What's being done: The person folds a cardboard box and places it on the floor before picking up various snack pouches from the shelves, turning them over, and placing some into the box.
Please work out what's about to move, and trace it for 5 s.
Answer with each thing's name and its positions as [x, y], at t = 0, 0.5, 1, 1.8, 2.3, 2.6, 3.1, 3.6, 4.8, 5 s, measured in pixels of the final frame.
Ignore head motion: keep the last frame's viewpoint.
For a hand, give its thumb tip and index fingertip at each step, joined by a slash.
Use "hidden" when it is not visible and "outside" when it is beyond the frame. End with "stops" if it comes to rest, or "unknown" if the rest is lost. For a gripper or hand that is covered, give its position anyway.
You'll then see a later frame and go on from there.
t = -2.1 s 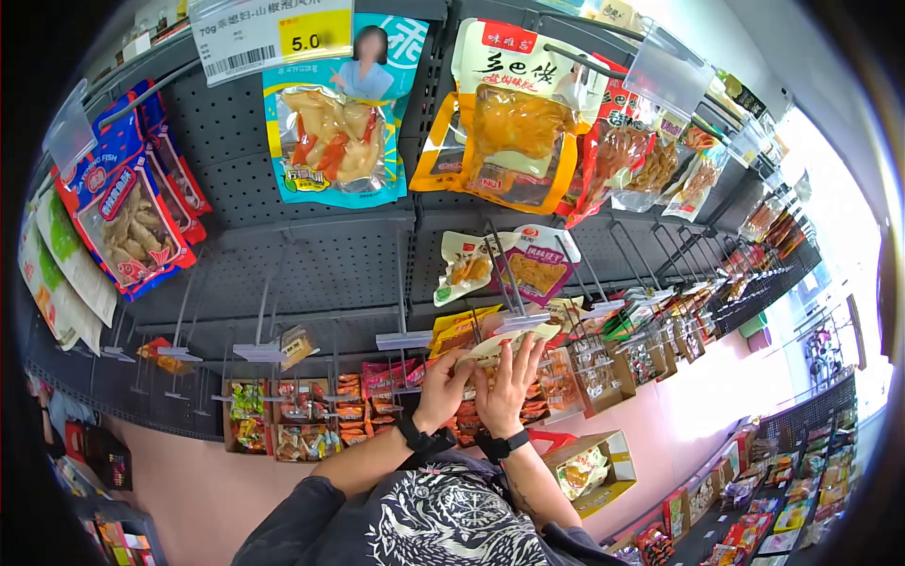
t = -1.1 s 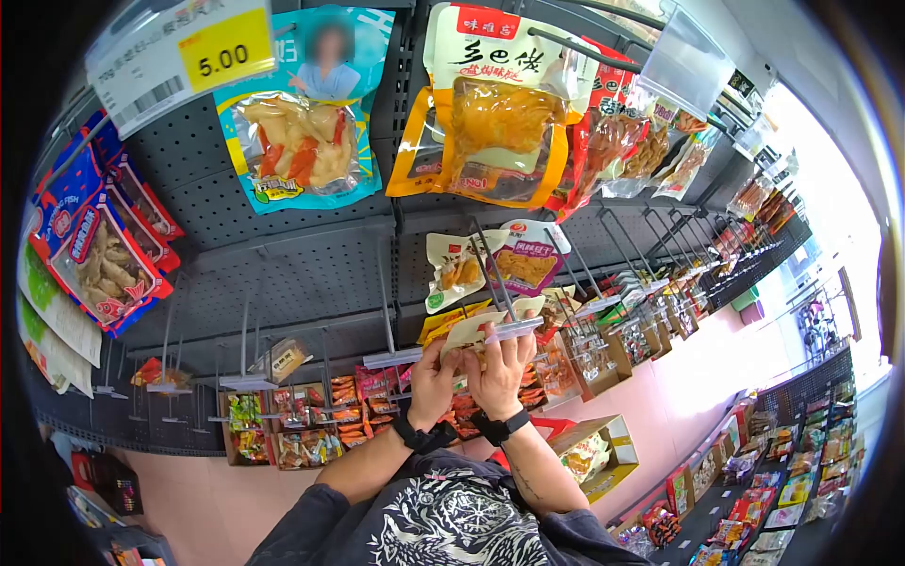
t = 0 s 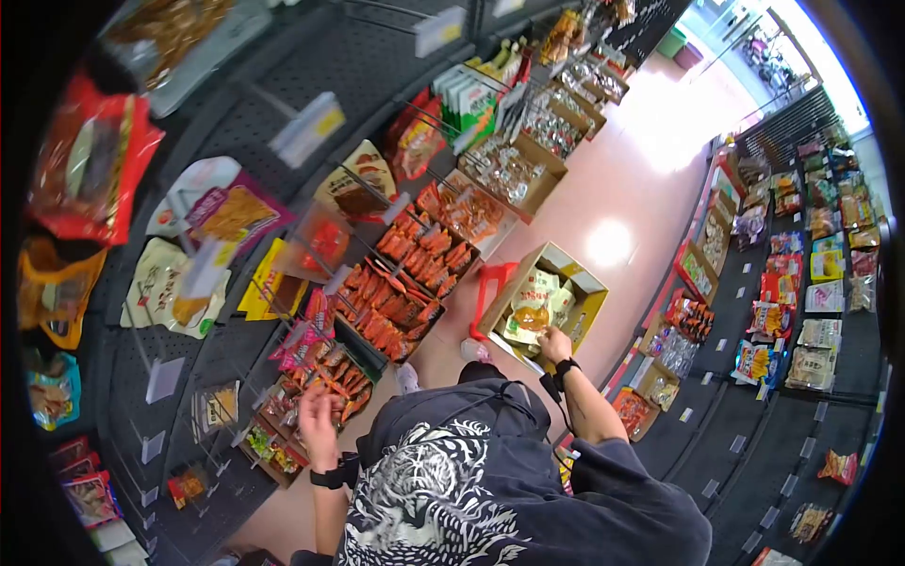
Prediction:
cream snack pouch with red lettering: [532, 310] [526, 318] [534, 299] [226, 361] [213, 352] [171, 293] [179, 290] stops
cream snack pouch with red lettering: hidden hidden hidden hidden hidden hidden hidden [537, 306] [220, 377] [202, 371]
left hand: [320, 397]/[320, 389] [407, 411]/[406, 404] [417, 394]/[412, 383] [230, 409]/[220, 398] [220, 394]/[208, 379] [182, 347]/[167, 336] [328, 424]/[329, 417] [420, 408]/[418, 400] [215, 406]/[212, 385] [197, 403]/[195, 380]
right hand: [537, 339]/[543, 329] [530, 329]/[540, 326] [554, 329]/[559, 321] [221, 412]/[192, 384] [202, 393]/[171, 371] [174, 330]/[140, 301] [509, 334]/[506, 327] [546, 298]/[550, 290] [221, 419]/[197, 380] [204, 416]/[183, 380]

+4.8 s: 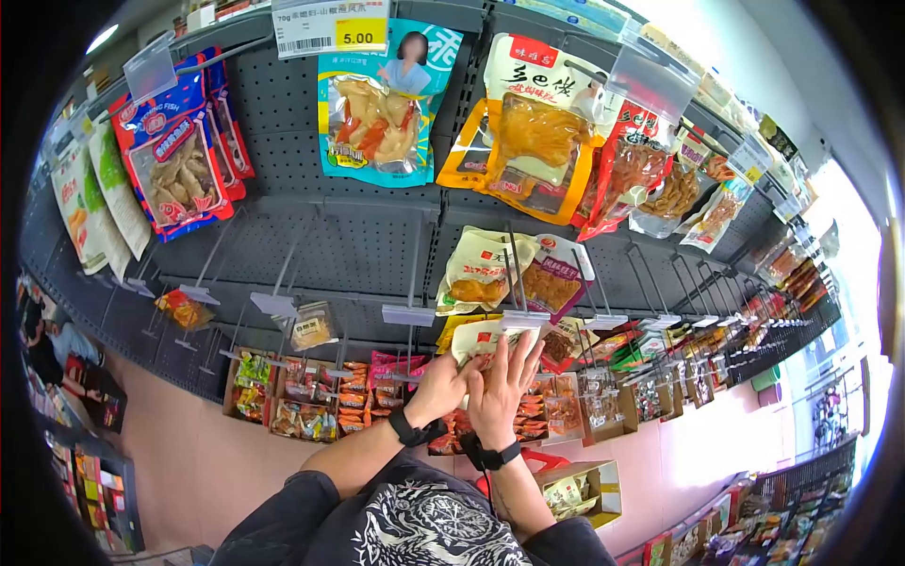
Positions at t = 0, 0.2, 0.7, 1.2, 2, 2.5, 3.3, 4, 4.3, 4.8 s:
cream snack pouch with red lettering: [484, 350] [487, 334] [499, 323] [486, 268] [496, 278] stops
cream snack pouch with brown lettering: hidden hidden hidden hidden [570, 497] [590, 490] [460, 418] [393, 349] [402, 327] [408, 268]
left hand: [479, 360]/[482, 348] [484, 346]/[489, 334] [489, 334]/[492, 321] [465, 282]/[460, 275] [496, 474]/[495, 471] [506, 497]/[504, 494] [443, 434]/[443, 417] [374, 372]/[373, 353] [377, 352]/[377, 336] [386, 305]/[377, 285]
right hand: [474, 371]/[501, 338] [478, 357]/[504, 329] [491, 346]/[503, 321] [488, 303]/[500, 269] [588, 509]/[591, 498] [605, 488]/[601, 486] [515, 419]/[541, 389] [381, 371]/[398, 336] [382, 346]/[396, 312] [398, 286]/[403, 245]

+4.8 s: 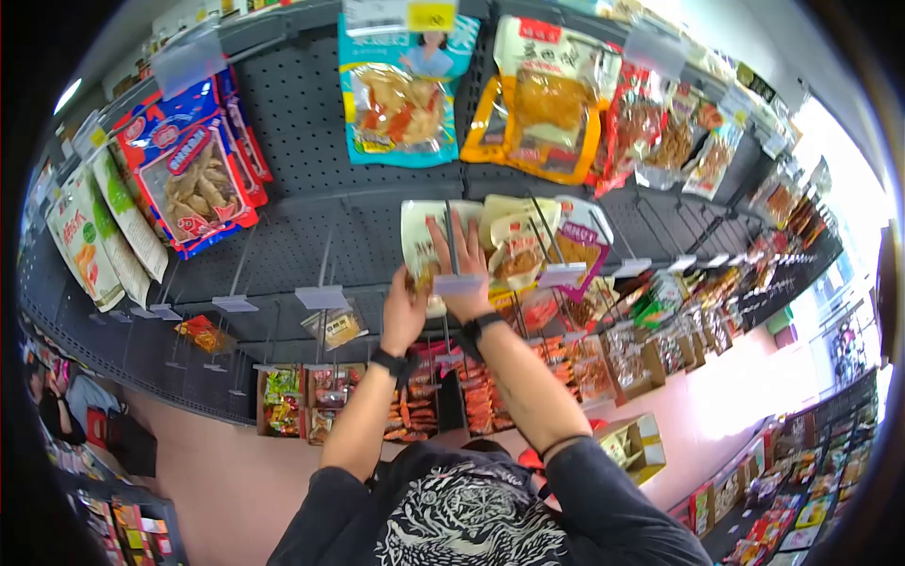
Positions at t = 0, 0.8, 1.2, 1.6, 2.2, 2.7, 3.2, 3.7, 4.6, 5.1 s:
cream snack pouch with brown lettering: hidden [615, 451] [608, 456] [632, 441] [554, 393] [435, 358] [442, 311] [443, 238] stops
cream snack pouch with brown lettering: hidden hidden hidden hidden hidden hidden hidden hidden [605, 457] [626, 451]
left hand: [422, 286]/[410, 268] [506, 427]/[504, 417] [560, 449]/[556, 442] [572, 464]/[563, 454] [534, 420]/[529, 405] [410, 392]/[410, 378] [417, 354]/[420, 340] [436, 345]/[420, 316] [578, 448]/[579, 445] [590, 451]/[590, 447]
right hand: [434, 263]/[434, 222] [608, 475]/[609, 472] [618, 466]/[612, 463] [630, 433]/[630, 435] [577, 414]/[578, 382] [440, 380]/[450, 335] [422, 335]/[443, 292] [425, 261]/[424, 223] [619, 462]/[627, 450] [631, 448]/[632, 453]

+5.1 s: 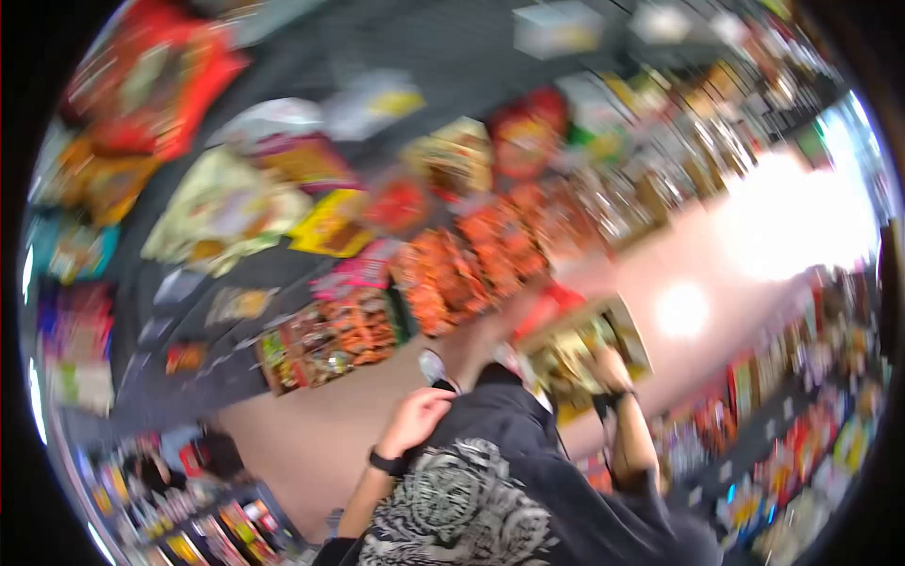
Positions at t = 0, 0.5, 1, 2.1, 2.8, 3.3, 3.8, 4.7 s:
cream snack pouch with brown lettering: [577, 359] [340, 371] [216, 330] [192, 258] [192, 243] stops
cream snack pouch with brown lettering: hidden hidden hidden hidden hidden [568, 352] [572, 361] [222, 336]
left hand: [447, 405]/[451, 396] [354, 381]/[349, 352] [213, 354]/[210, 339] [192, 306]/[186, 293] [352, 382]/[357, 374] [422, 404]/[423, 391] [403, 406]/[402, 393] [207, 365]/[207, 343]
right hand: [581, 357]/[589, 360] [327, 369]/[313, 366] [214, 370]/[190, 343] [175, 311]/[155, 285] [541, 377]/[543, 372] [570, 356]/[593, 330] [580, 356]/[580, 345] [202, 378]/[180, 345]

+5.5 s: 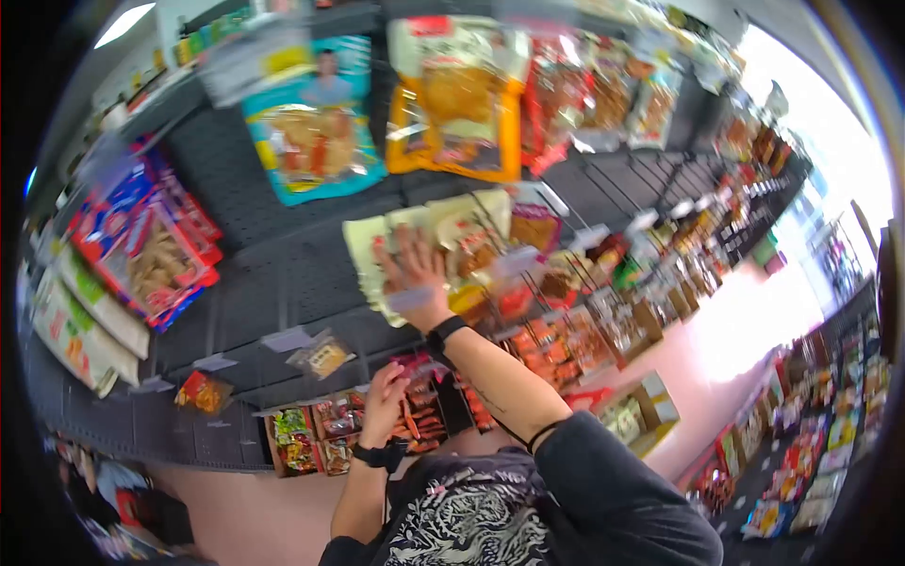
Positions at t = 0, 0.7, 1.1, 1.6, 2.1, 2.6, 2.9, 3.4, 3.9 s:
small cream snack pouch: hidden hidden [605, 430] [642, 409] [524, 380] [327, 367] [318, 349] stops
left hand: [401, 382]/[395, 365] [529, 425]/[526, 423] [558, 450]/[552, 448] [587, 427]/[578, 420] [518, 395]/[508, 378] [317, 378]/[309, 369] [301, 362]/[294, 347] stops
right hand: [394, 289]/[383, 256] [629, 438]/[628, 436] [623, 421]/[621, 413] [654, 406]/[655, 405] [541, 411]/[538, 375] [322, 395]/[310, 355] [304, 375]/[295, 344] [303, 369]/[297, 344] [301, 367]/[294, 343]

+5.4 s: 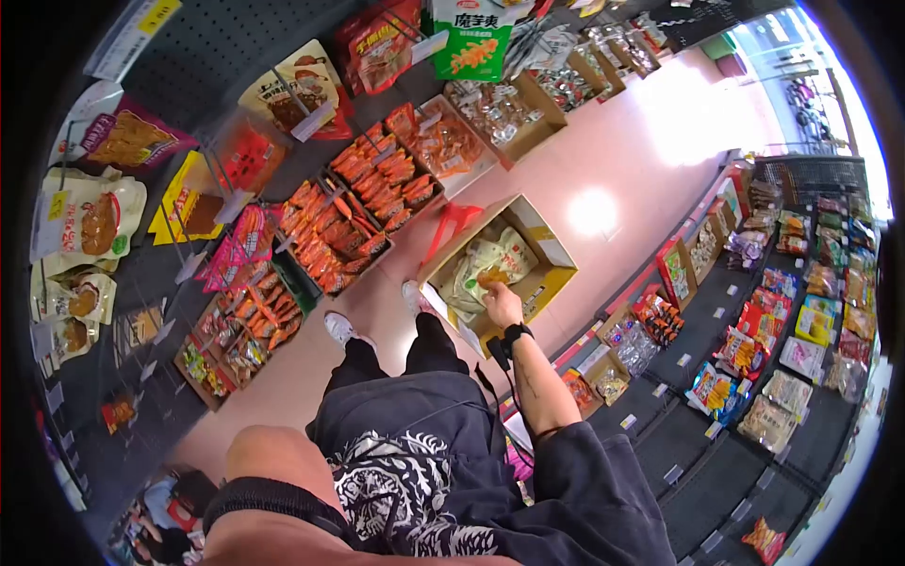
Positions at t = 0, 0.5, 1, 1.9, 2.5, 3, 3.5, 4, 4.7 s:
cream snack pouch with red lettering and green dot: [489, 270] [486, 268] [485, 268] [222, 372] [123, 440] [121, 447] [130, 437] [116, 430] [92, 438]
left hand: outside/[413, 549] [394, 454]/[407, 437] [366, 457]/[378, 440] [280, 450]/[213, 385] [132, 456]/[128, 439] [132, 455]/[127, 438] [151, 449]/[140, 428] [113, 434]/[111, 423] [87, 444]/[85, 431]
right hand: [484, 297]/[489, 286] [482, 275]/[489, 255] [483, 273]/[488, 267] [264, 397]/[249, 390] [130, 456]/[107, 442] [148, 471]/[124, 463] [152, 469]/[126, 455] [161, 472]/[144, 459] [169, 466]/[158, 456]

